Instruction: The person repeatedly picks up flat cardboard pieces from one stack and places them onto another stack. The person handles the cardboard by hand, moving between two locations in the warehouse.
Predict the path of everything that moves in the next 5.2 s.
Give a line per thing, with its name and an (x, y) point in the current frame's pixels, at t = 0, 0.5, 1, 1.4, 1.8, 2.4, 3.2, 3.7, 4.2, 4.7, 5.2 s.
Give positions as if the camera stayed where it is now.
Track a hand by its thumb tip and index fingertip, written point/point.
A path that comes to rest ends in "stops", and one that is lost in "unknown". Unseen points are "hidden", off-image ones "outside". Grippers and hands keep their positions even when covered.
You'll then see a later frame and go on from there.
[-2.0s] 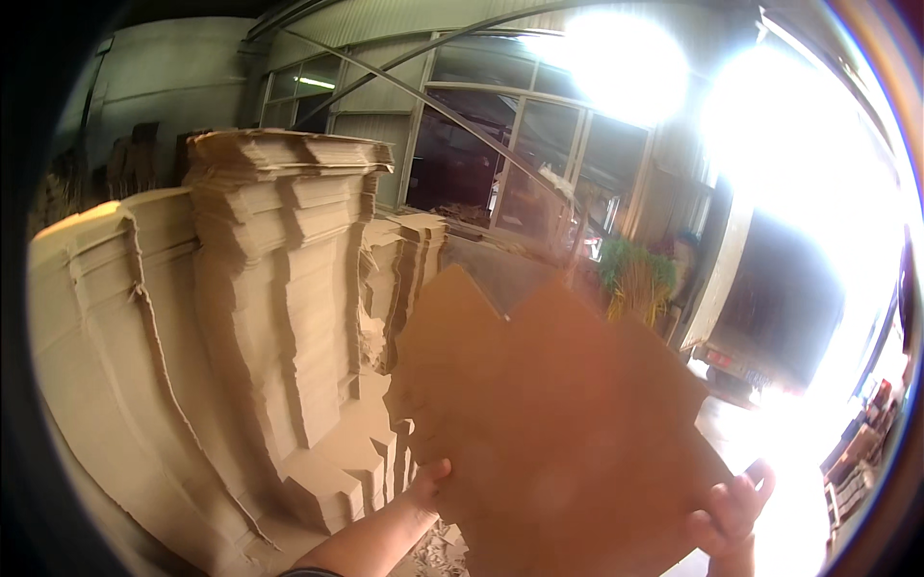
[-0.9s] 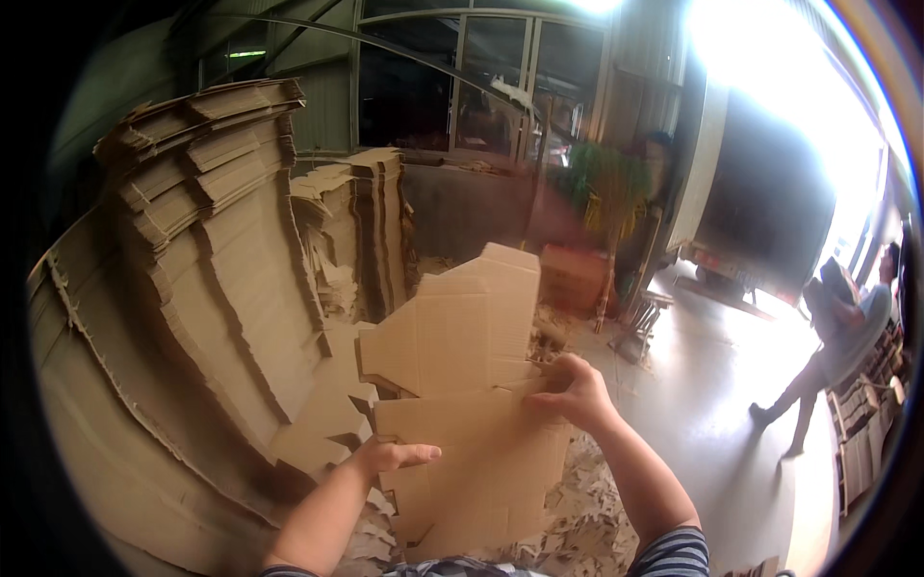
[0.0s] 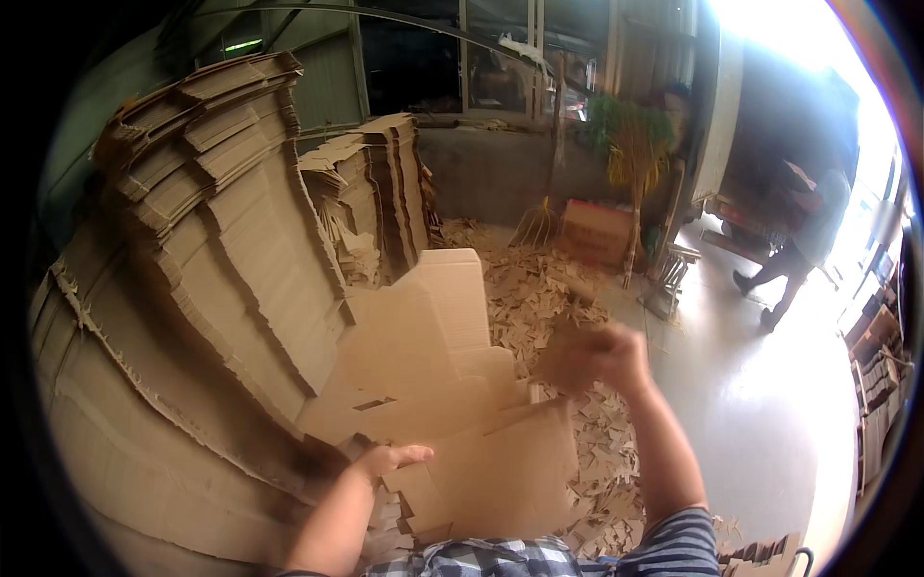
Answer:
bundle of die-cut cardboard sheets: (455, 404) (450, 413) (451, 431) (459, 429) (455, 448) (460, 428) (443, 414) (453, 425) (445, 427) (477, 413) (475, 427)
left hand: (421, 453)/(431, 448) (418, 458)/(430, 454) (426, 460)/(440, 460) (429, 463)/(439, 461) (419, 466)/(429, 461) (407, 482)/(422, 463) (394, 438)/(404, 428) (406, 458)/(415, 443) (423, 467)/(431, 454) (450, 472)/(457, 465) (456, 472)/(463, 470)
right hand: (576, 356)/(583, 343) (525, 417)/(517, 395) (521, 430)/(523, 422) (523, 431)/(533, 417) (526, 448)/(534, 438) (528, 435)/(520, 424) (599, 410)/(601, 401) (582, 498)/(582, 487) (525, 504)/(552, 498) (533, 498)/(539, 491) (518, 502)/(535, 495)

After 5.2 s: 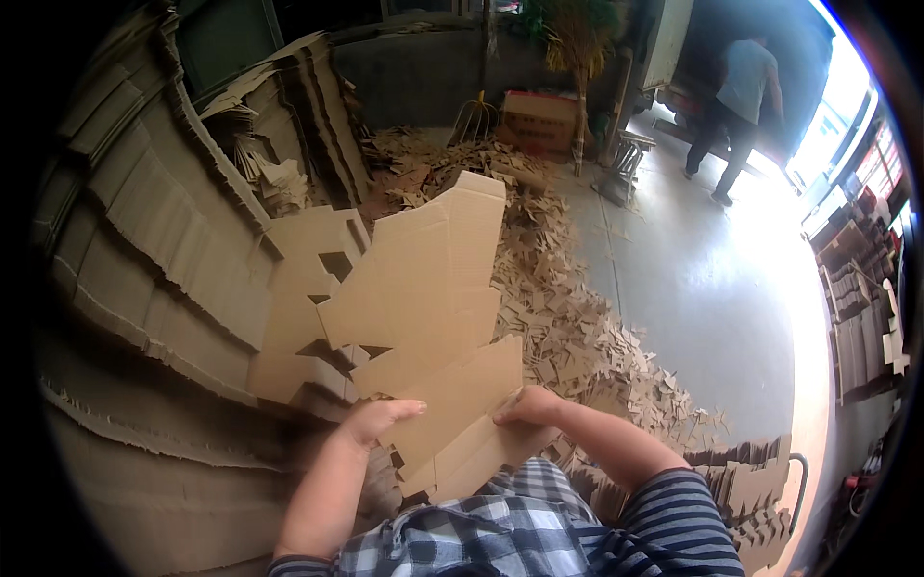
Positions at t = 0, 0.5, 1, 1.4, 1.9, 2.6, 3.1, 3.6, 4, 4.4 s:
bundle of die-cut cardboard sheets: (430, 346) (398, 350) (416, 349) (404, 362) (415, 348) (387, 353) (362, 336) (202, 439) hidden hidden
left hand: (416, 406)/(424, 402) (386, 400)/(396, 388) (408, 406)/(415, 398) (379, 411)/(387, 393) (380, 407)/(393, 384) (371, 428)/(378, 402) (362, 429)/(367, 414) (287, 575)/(253, 554) unknown
right hand: (496, 425)/(513, 412) (501, 419)/(514, 413) (511, 440)/(526, 427) (551, 447)/(547, 434) (536, 433)/(537, 408) (525, 445)/(541, 449) (535, 365)/(523, 339) (355, 454)/(331, 418) outside outside

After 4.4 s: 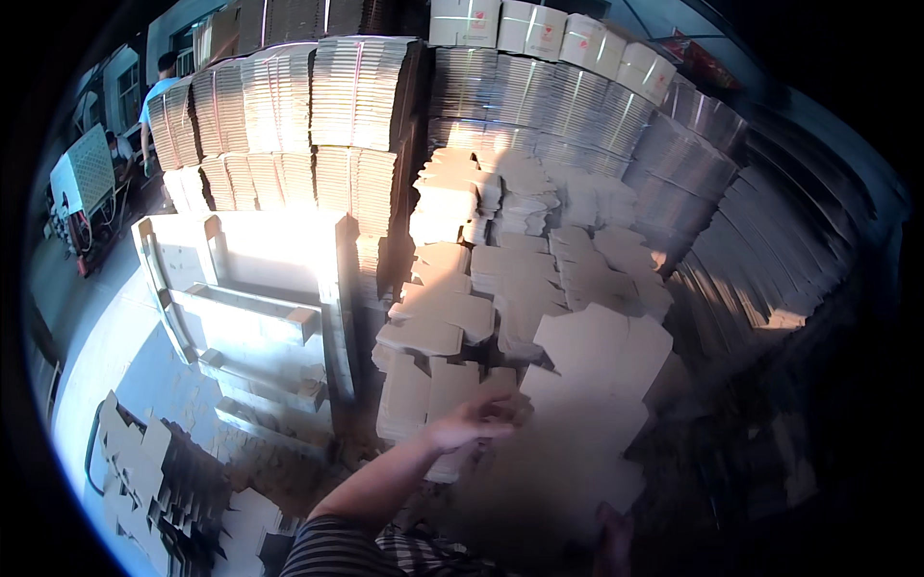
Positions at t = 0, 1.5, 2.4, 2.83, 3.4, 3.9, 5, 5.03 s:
bundle of die-cut cardboard sheets: (570, 433) (439, 305) (435, 307) (440, 305) (437, 295) (436, 295) hidden hidden
left hand: (507, 433)/(507, 399) (409, 322)/(395, 304) (407, 315)/(400, 296) (401, 312)/(383, 297) (389, 326)/(380, 322) (389, 342)/(384, 331) (471, 309)/(468, 298) (496, 307)/(494, 297)
right hand: (600, 510)/(614, 487) (467, 346)/(491, 335) (466, 345)/(483, 338) (474, 351)/(486, 342) (418, 371)/(418, 360) (451, 337)/(468, 325) (528, 476)/(538, 451) (559, 487)/(571, 459)

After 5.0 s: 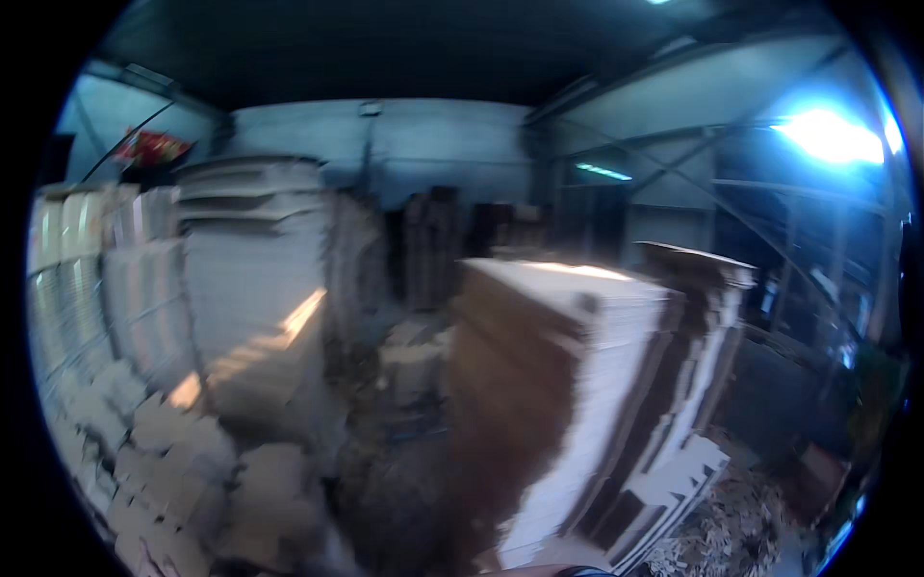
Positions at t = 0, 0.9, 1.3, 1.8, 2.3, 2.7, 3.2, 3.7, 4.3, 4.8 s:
bundle of die-cut cardboard sheets: hidden (700, 255) (688, 238) (718, 242) (774, 274) (804, 370) (805, 424) (733, 452) (729, 463) (725, 486)
left hand: outside (681, 504)/(689, 490) (683, 452)/(688, 427) (718, 223)/(713, 241) (752, 284)/(746, 272) (776, 419)/(776, 401) (748, 435)/(724, 385) (700, 480)/(697, 461) (694, 505)/(692, 487) (686, 521)/(686, 507)
right hand: outside (694, 274)/(698, 266) (703, 242)/(702, 238) (744, 252)/(750, 248) (779, 333)/(788, 310) (823, 419)/(808, 413) (812, 493)/(808, 472) (751, 531)/(743, 509) (762, 490)/(773, 467) (753, 512)/(763, 497)

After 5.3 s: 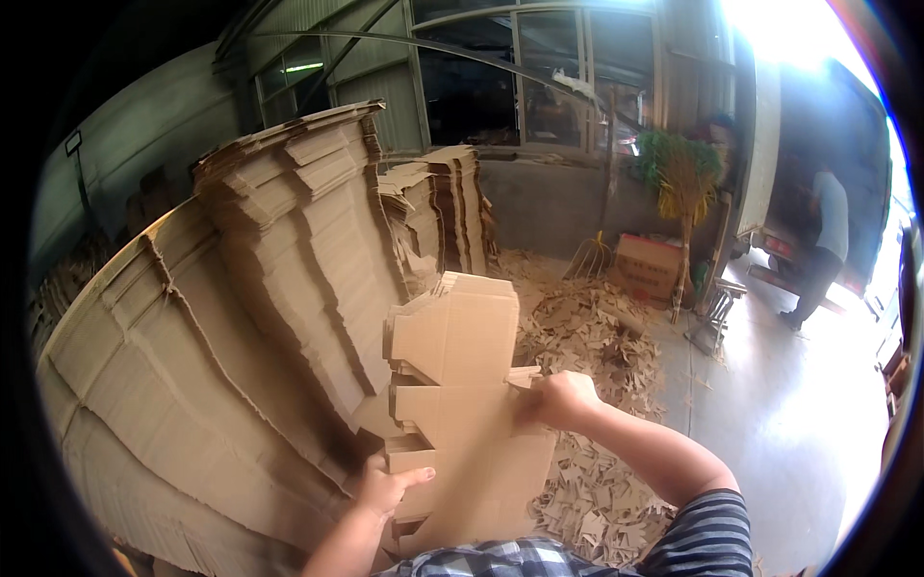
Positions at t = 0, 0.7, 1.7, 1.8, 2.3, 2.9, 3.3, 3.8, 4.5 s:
bundle of die-cut cardboard sheets: (462, 404) (467, 408) (472, 408) (473, 418) (452, 379) (483, 398) (481, 410) (493, 411) (478, 368)
left hand: (430, 474)/(423, 454) (425, 454)/(423, 439) (434, 449)/(436, 431) (436, 451)/(437, 438) (418, 417)/(416, 405) (452, 424)/(449, 412) (465, 452)/(461, 436) (475, 449)/(471, 437) (466, 430)/(460, 422)
right hand: (521, 420)/(545, 405) (520, 408)/(528, 382) (530, 416)/(528, 385) (529, 415)/(535, 399) (589, 428)/(604, 408) (540, 476)/(556, 481) (538, 485)/(554, 487) (541, 489)/(555, 492) (629, 470)/(629, 470)

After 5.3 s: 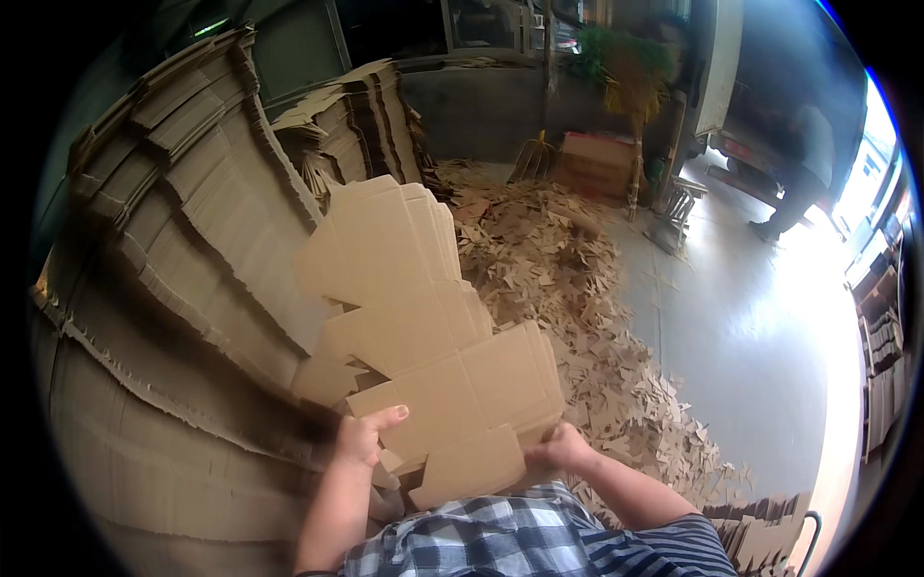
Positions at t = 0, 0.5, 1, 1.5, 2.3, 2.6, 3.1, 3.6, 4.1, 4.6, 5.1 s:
bundle of die-cut cardboard sheets: (426, 346) (372, 317) (181, 443) hidden hidden hidden hidden hidden hidden hidden hidden
left hand: (404, 412)/(402, 388) (392, 417)/(384, 388) (286, 528)/(260, 487) unknown
right hand: (519, 453)/(525, 442) (598, 404)/(600, 385) (366, 441)/(356, 386) outside unknown

